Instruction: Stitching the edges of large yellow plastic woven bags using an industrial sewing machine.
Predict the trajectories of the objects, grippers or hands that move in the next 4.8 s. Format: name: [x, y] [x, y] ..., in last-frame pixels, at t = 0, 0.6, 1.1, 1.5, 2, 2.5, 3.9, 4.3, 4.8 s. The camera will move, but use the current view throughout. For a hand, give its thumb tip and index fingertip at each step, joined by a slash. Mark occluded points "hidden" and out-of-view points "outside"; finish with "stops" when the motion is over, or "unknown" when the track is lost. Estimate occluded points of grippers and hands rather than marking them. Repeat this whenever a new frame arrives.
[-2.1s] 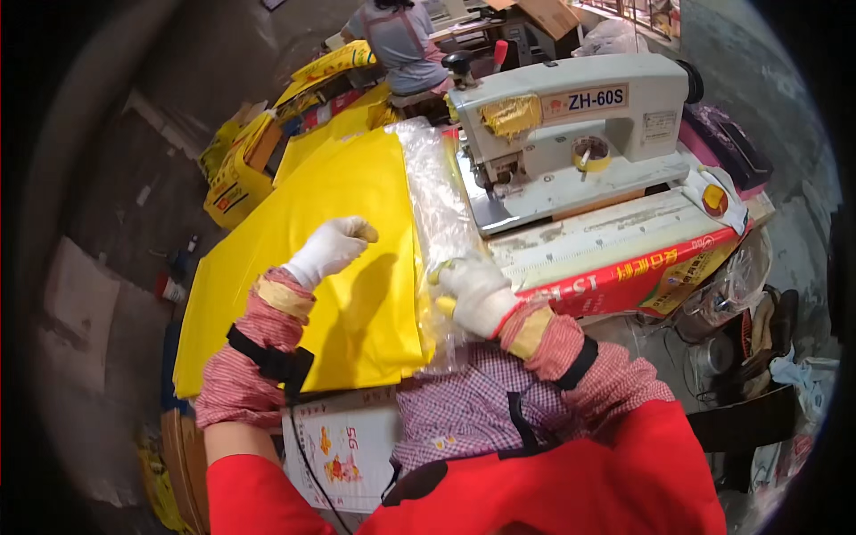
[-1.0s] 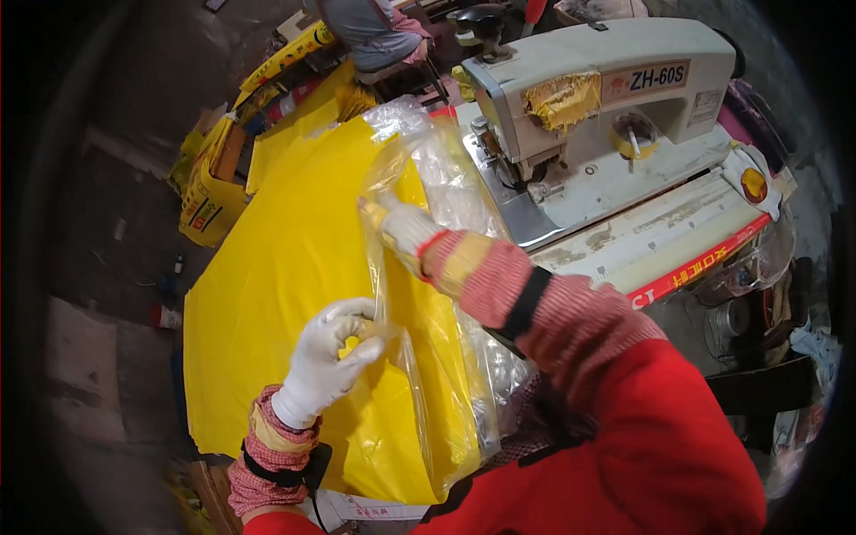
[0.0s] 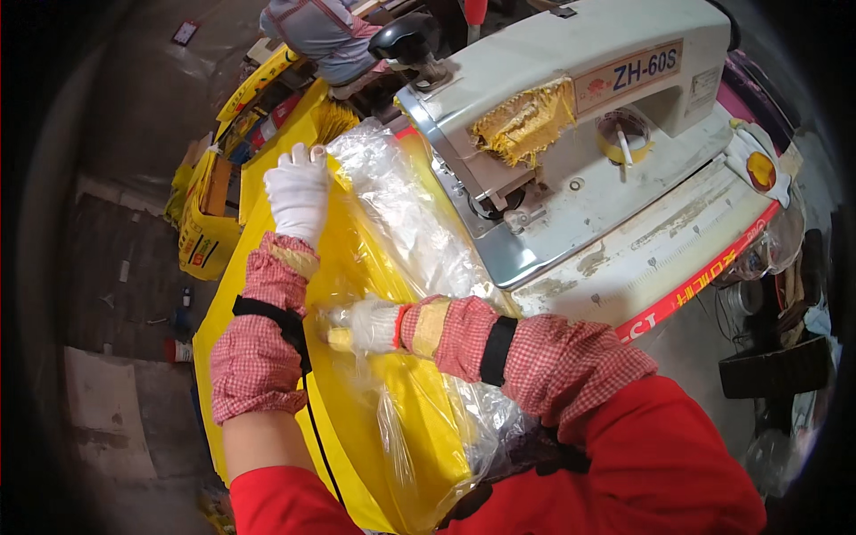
yellow woven bag with clear liner: [341, 314] [346, 398] [393, 416] [404, 414] [366, 426] [486, 378] [493, 370] [498, 374] [501, 377]
left hand: [316, 169]/[318, 161] [218, 98]/[220, 93] [236, 92]/[234, 91] [280, 91]/[262, 89] [253, 81]/[255, 78] [441, 202]/[444, 194] [444, 192]/[448, 188] stops
right hand: [330, 342]/[322, 318] [495, 460]/[481, 458] [547, 336]/[573, 280] [525, 377]/[514, 340] [407, 418]/[405, 395] [598, 396]/[585, 389] [620, 402]/[612, 358] [607, 374]/[603, 331] [599, 406]/[606, 397]

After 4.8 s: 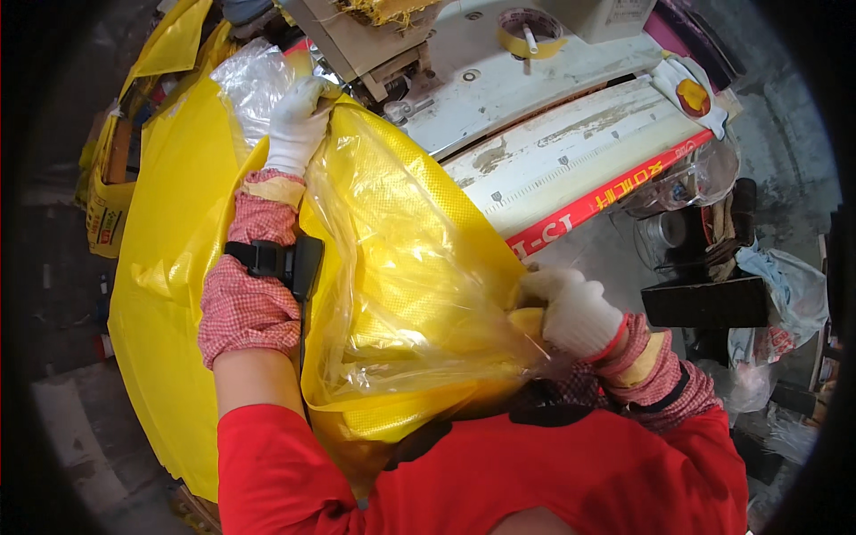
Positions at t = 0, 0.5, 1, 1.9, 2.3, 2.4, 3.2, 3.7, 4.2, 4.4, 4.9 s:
yellow woven bag with clear liner: [395, 294] [392, 289] [391, 290] [338, 243] [344, 263] [350, 281] [328, 231] [312, 260] [331, 300] [319, 280] [278, 179]
left hand: [329, 99]/[331, 92] [333, 97]/[335, 90] [330, 96]/[337, 91] [276, 45]/[277, 39] [294, 136]/[295, 123] [376, 163]/[369, 149] [470, 372]/[414, 361] [444, 482]/[422, 472] [481, 461]/[474, 449] [483, 458]/[481, 447] [467, 369]/[446, 341]
right hand: [517, 322]/[523, 312] [519, 286]/[515, 250] [527, 335]/[521, 300] [410, 192]/[397, 175] [389, 161]/[387, 165] [382, 159]/[382, 164] [388, 174]/[378, 163] [391, 171]/[387, 164] [410, 229]/[400, 197] [402, 195]/[408, 172] [383, 191]/[381, 175]

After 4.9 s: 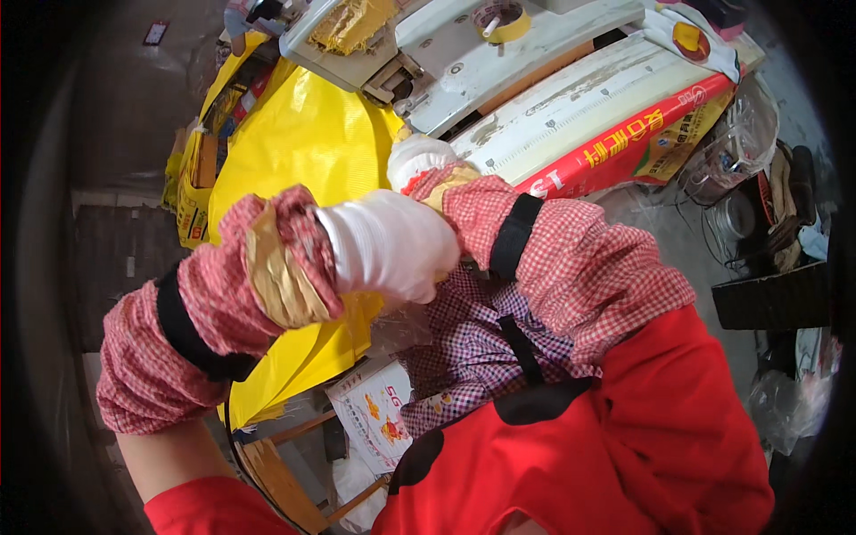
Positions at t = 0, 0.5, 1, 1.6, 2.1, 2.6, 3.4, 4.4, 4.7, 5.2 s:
yellow woven bag with clear liner: [308, 160] [315, 207] [335, 200] [301, 123] [285, 145] [289, 168] [298, 187] [235, 144] [194, 202] [199, 163]
left hand: [431, 295]/[420, 272] [456, 395]/[452, 384] [468, 393]/[460, 382] [355, 264]/[340, 236] [407, 311]/[391, 301] [437, 337]/[438, 322] [299, 191]/[300, 169] [253, 273]/[258, 267] [150, 329]/[115, 308] [150, 275]/[152, 265]
right hand: [403, 170]/[404, 160] [397, 220]/[399, 212] [424, 183]/[432, 163] [421, 179]/[399, 180] [437, 188]/[420, 190] [417, 225]/[412, 219] [416, 211]/[411, 201] [367, 159]/[359, 141] [294, 158]/[296, 160] outside

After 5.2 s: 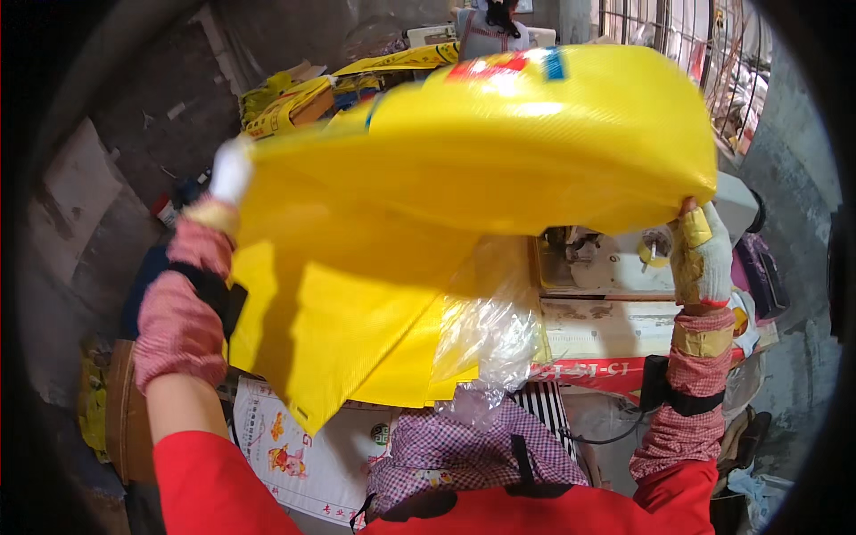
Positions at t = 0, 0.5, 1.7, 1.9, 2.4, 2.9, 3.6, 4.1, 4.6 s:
yellow woven bag with clear liner: [468, 147] [349, 189] [304, 323] [298, 328] [272, 435] [275, 445] [313, 454] [324, 460] [324, 460]
left hand: [246, 142]/[255, 136] [208, 269]/[214, 242] [286, 485]/[296, 470] [308, 488]/[311, 478] outside outside outside outside [324, 371]/[312, 350]
right hand: [697, 199]/[679, 181] [559, 267]/[550, 258] [461, 268]/[448, 252] [454, 273]/[442, 262] [391, 387]/[386, 391] [370, 381]/[366, 389] [384, 393]/[384, 395] [375, 408]/[373, 401] [525, 300]/[515, 282]

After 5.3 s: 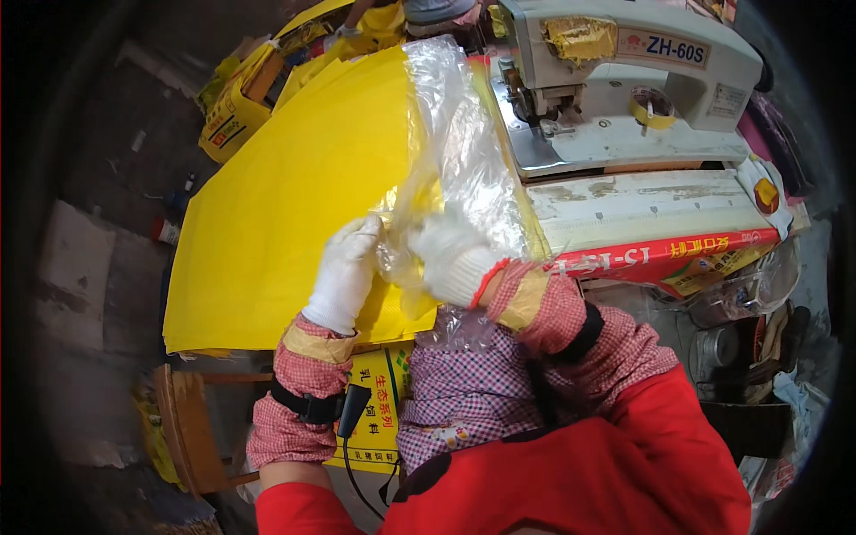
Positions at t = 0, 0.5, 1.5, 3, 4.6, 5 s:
yellow woven bag with clear liner: [314, 214] [312, 212] [314, 234] [340, 232] [425, 298] [428, 296]
left hand: [377, 226]/[393, 224] [322, 234]/[342, 226] [383, 152]/[387, 97] outside [481, 108]/[485, 105] [496, 104]/[504, 103]
right hand: [423, 255]/[424, 234] [379, 296]/[377, 281] [350, 193]/[349, 173] [454, 351]/[448, 297] [591, 313]/[572, 313] [597, 317]/[593, 299]

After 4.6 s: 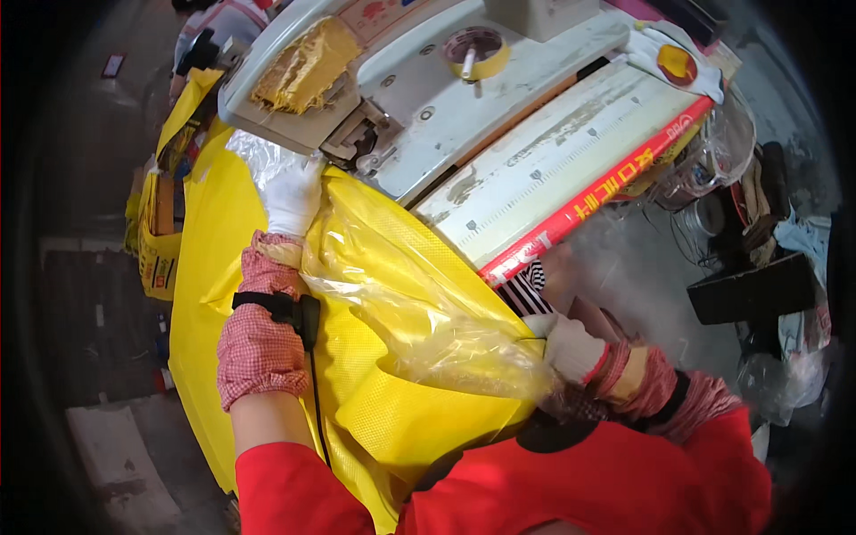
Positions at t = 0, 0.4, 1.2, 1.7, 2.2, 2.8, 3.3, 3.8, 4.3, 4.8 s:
yellow woven bag with clear liner: [395, 334] [375, 329] [327, 294] [296, 253] [289, 278] [294, 287] [253, 235] [230, 206] [255, 250] [276, 283]
left hand: [312, 171]/[315, 164] [321, 159]/[328, 151] [241, 118]/[245, 107] [461, 348]/[502, 278] [361, 469]/[310, 432] [460, 483]/[443, 464] [216, 357]/[207, 334] [358, 405]/[315, 371] [457, 411]/[450, 397] [418, 479]/[417, 474]
right hand: [509, 336]/[493, 339] [513, 343]/[503, 322] [373, 226]/[377, 217] [369, 218]/[370, 203] [363, 212]/[362, 202] [370, 243]/[373, 214] [346, 244]/[344, 221] [345, 252]/[344, 233] [352, 250]/[353, 235] [396, 280]/[400, 268]

